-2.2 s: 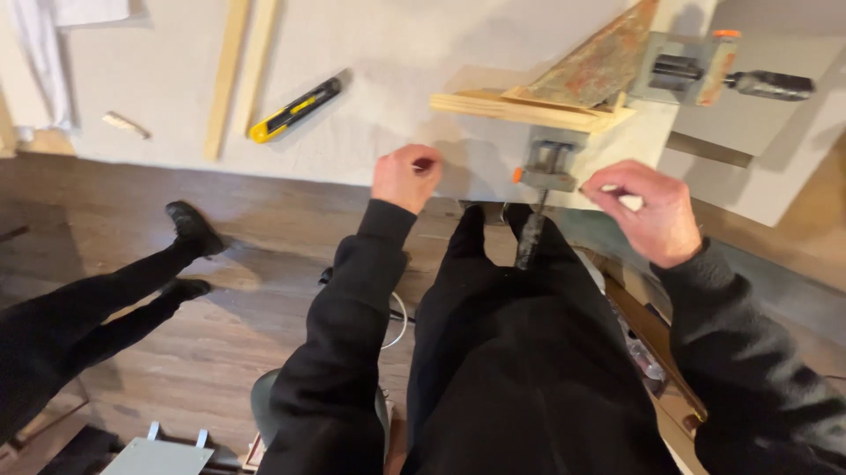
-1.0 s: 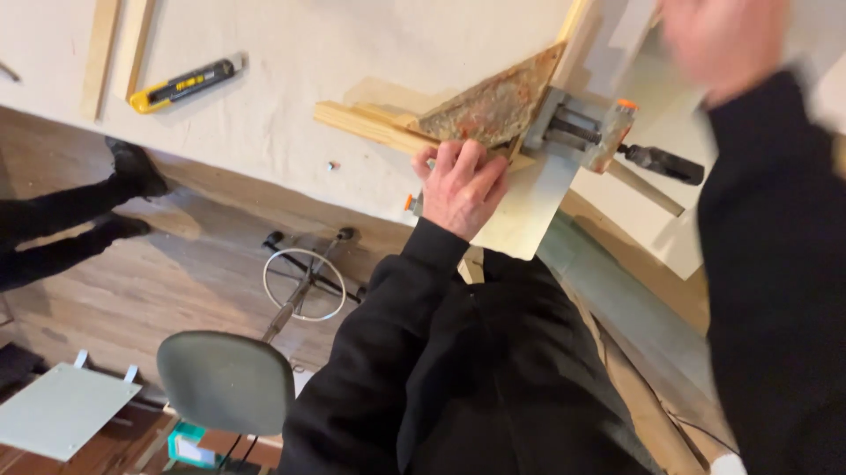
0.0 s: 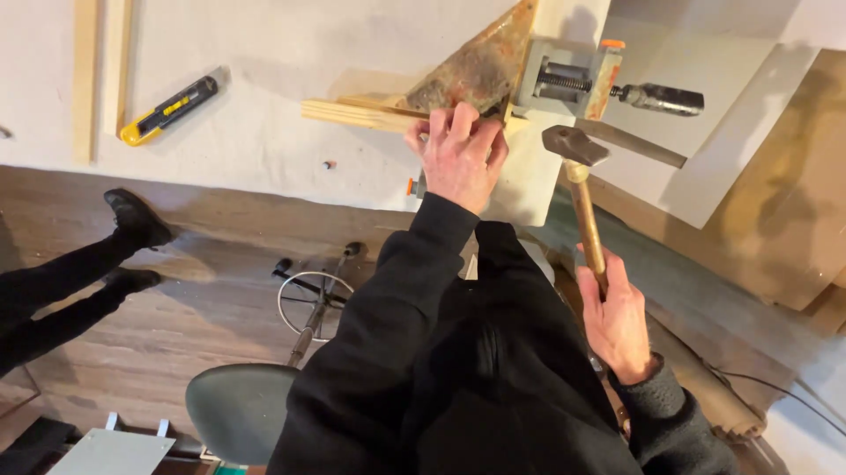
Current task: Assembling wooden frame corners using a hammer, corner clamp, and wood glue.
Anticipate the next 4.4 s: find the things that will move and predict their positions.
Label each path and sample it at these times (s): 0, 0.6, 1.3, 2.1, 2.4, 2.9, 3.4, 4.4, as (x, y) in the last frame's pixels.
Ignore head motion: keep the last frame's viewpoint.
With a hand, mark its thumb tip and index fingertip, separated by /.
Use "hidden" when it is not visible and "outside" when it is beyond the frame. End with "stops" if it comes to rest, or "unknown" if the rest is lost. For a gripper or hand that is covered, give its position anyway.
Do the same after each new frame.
wooden-handled hammer: (582, 198) (541, 187) (578, 203) (562, 197) (546, 174) (525, 178) (537, 173) (527, 183)
left hand: (499, 139)/(495, 134) (498, 144)/(494, 134) (489, 138)/(476, 104) (475, 132)/(472, 52) (470, 136)/(466, 58) (466, 137)/(464, 54) (466, 140)/(464, 60) (464, 144)/(461, 64)
right hand: (583, 268)/(592, 242) (559, 261)/(569, 231) (584, 292)/(597, 260) (556, 287)/(561, 271) (537, 267)/(544, 256) (537, 263)/(547, 261) stops

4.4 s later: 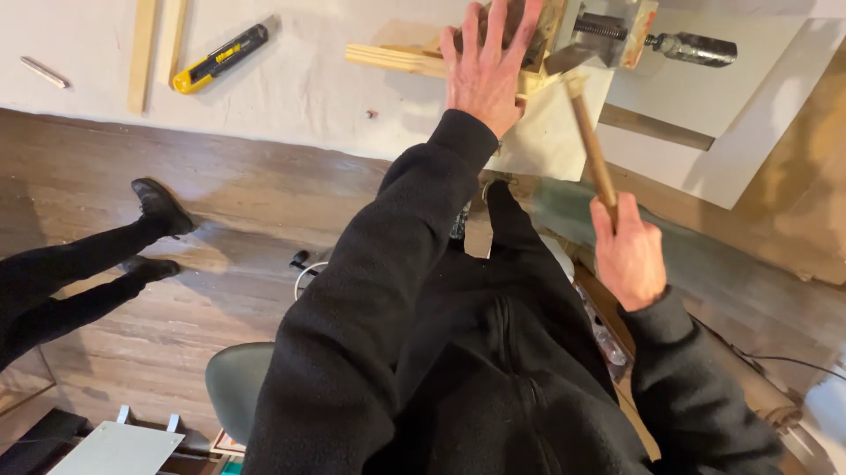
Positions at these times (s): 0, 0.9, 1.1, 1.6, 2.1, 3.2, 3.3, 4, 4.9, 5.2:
wooden-handled hammer: (584, 125) outside hidden hidden hidden hidden hidden hidden hidden outside
rusty triangular plate: (513, 20) (513, 20) (513, 20) (513, 20) (513, 20) (513, 20) (513, 20) outside outside outside
L-shaped wooden frame corner: (554, 29) (554, 29) (554, 29) (554, 29) (554, 29) (554, 29) (554, 29) (554, 29) outside outside
black clamp screw handle: (698, 49) (698, 49) (698, 49) (686, 55) (708, 24) (728, 22) (734, 8) outside stops
black clamp screw handle: (461, 223) (461, 223) (461, 223) (478, 211) (477, 212) (477, 227) (476, 220) hidden (511, 197) (511, 197)
left hand: (516, 93)/outside (552, 117)/(521, 19) (517, 190)/(466, 156) (495, 206)/(476, 226) (503, 212)/(480, 206) (464, 221)/(492, 225) (464, 215)/(486, 217) (538, 69)/outside (519, 63)/outside outside
right hand: (597, 206)/(608, 205) outside outside (658, 103)/(675, 106) (720, 9)/(693, 66) (702, 56)/(710, 36) (698, 55)/(722, 23) outside outside outside

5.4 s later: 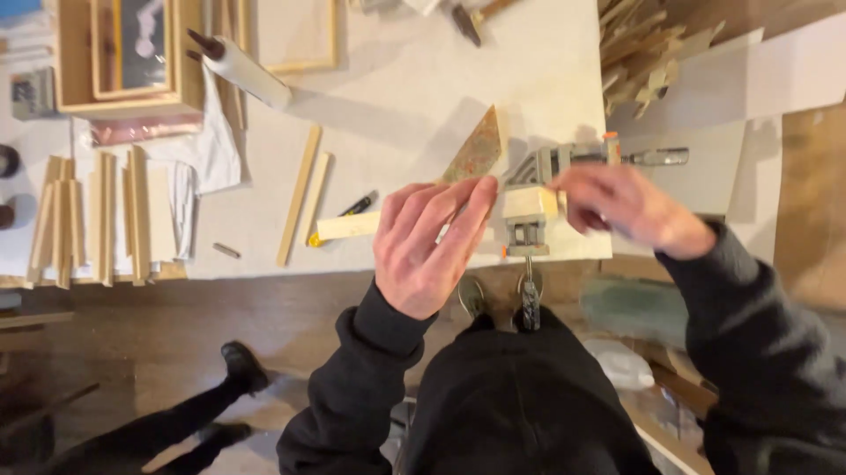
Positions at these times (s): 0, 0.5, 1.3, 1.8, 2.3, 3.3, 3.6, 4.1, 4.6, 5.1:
L-shaped wooden frame corner: (539, 202) (612, 285) (638, 281) (619, 273) (594, 261) (248, 238) (247, 235) (251, 220) (261, 181) (261, 181)
left hand: (488, 209)/(491, 177) (544, 269)/(566, 237) (573, 281)/(608, 247) (575, 285)/(601, 250) (559, 287)/(576, 248) (254, 302)/(243, 296) (252, 284)/(246, 280) (263, 272)/(238, 268) (258, 257)/(296, 209) (349, 220)/(403, 174)
right hand: (574, 186)/(555, 194) (635, 301)/(596, 235) (717, 363)/(699, 262) (631, 285)/(694, 207) (653, 344)/(699, 228) (450, 320)/(435, 312) (389, 290)/(384, 272) (348, 312)/(345, 285) (289, 332)/(310, 264) (380, 356)/(408, 282)

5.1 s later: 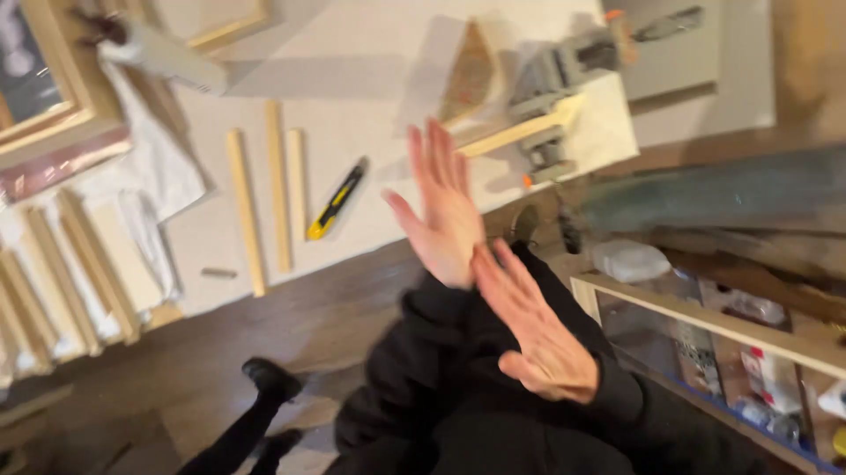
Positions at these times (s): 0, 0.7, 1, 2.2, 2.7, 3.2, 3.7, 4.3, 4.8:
yellow and black utility knife: (337, 201) (337, 201) (335, 188) (589, 136) (594, 139) (590, 142) (600, 127) (598, 146) (640, 122)
left hand: (400, 203)/(431, 133) (424, 200)/(379, 174) (336, 212)/(318, 187) (528, 143)/(523, 113) (527, 141)/(519, 115) (525, 138)/(521, 110) (525, 137)/(519, 111) (528, 140)/(522, 107) (568, 145)/(548, 117)
right hand: (492, 339)/(484, 249) (695, 150)/(684, 167) (648, 136)/(632, 141) (568, 113)/(562, 93) (566, 120)/(560, 103) (562, 120)/(556, 100) (563, 115)/(556, 96) (569, 128)/(560, 109) (600, 138)/(588, 129)

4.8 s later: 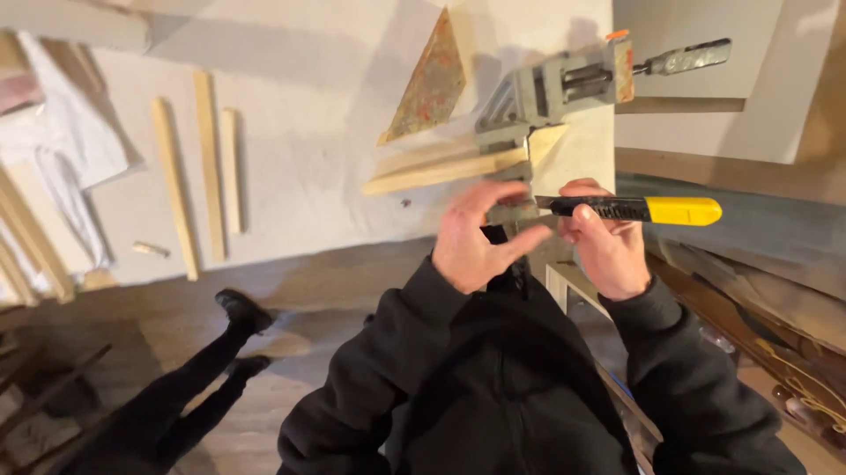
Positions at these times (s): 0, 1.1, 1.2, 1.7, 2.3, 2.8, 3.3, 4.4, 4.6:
yellow and black utility knife: (632, 208) (126, 350) outside stops
long wooden strip: (210, 165) (210, 165) (210, 165) (210, 165) (229, 154) (180, 235) (187, 219) (113, 251) (116, 249)
short wooden strip: (233, 172) (233, 172) (233, 172) (233, 172) (233, 172) (265, 204) (218, 188) (175, 203) (179, 204)
left hand: (536, 222)/(519, 182) (238, 376)/(277, 349) (218, 371)/(261, 322) (144, 361)/(147, 285) (236, 199)/(219, 185) (179, 259)/(179, 241) (197, 275)/(157, 241) (153, 252)/(70, 212) (158, 248)/(83, 212)
right hand: (582, 212)/(571, 195) (286, 262)/(273, 267) (266, 281)/(244, 274) (128, 406)/(122, 315) (279, 247)/(279, 231) (245, 225)/(235, 223) (175, 234)/(184, 217) (92, 201)/(111, 176) (93, 204)/(111, 176)

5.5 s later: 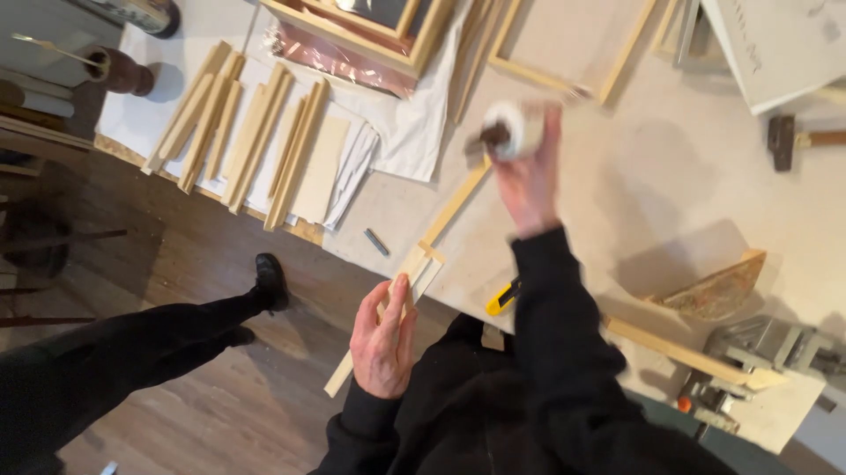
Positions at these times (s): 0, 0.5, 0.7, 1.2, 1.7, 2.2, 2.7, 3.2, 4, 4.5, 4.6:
long wooden strip: (381, 317) (459, 292) (465, 304) (479, 321) (479, 325) (478, 326) (475, 326) (478, 330) (414, 345) (399, 316) (408, 309)
short wooden strip: (416, 286) (515, 272) (519, 278) (544, 307) (547, 314) (546, 315) (543, 316) (545, 321) (487, 328) (480, 311) (486, 313)
white glue bottle with brown nozzle: (510, 132) outside (696, 256) outside (844, 281) (834, 285) (812, 270) (822, 294) (565, 119) (526, 77) (526, 77)
left hand: (411, 310)/(403, 274) (496, 304)/(507, 265) (505, 318)/(517, 281) (520, 340)/(547, 305) (517, 344)/(546, 309) (517, 348)/(544, 311) (512, 348)/(540, 311) (513, 350)/(544, 315) (455, 355)/(463, 315) (440, 335)/(445, 293) (445, 332)/(454, 288)
right hand: (557, 119)/(539, 102) (743, 211)/(836, 178) (673, 255)/(750, 220) (840, 295)/outside (814, 291)/(834, 229) (799, 288)/(836, 229) (779, 278)/outside (782, 281)/(810, 226) (564, 134)/(570, 92) (518, 122)/(516, 116) (509, 169)/(495, 153)

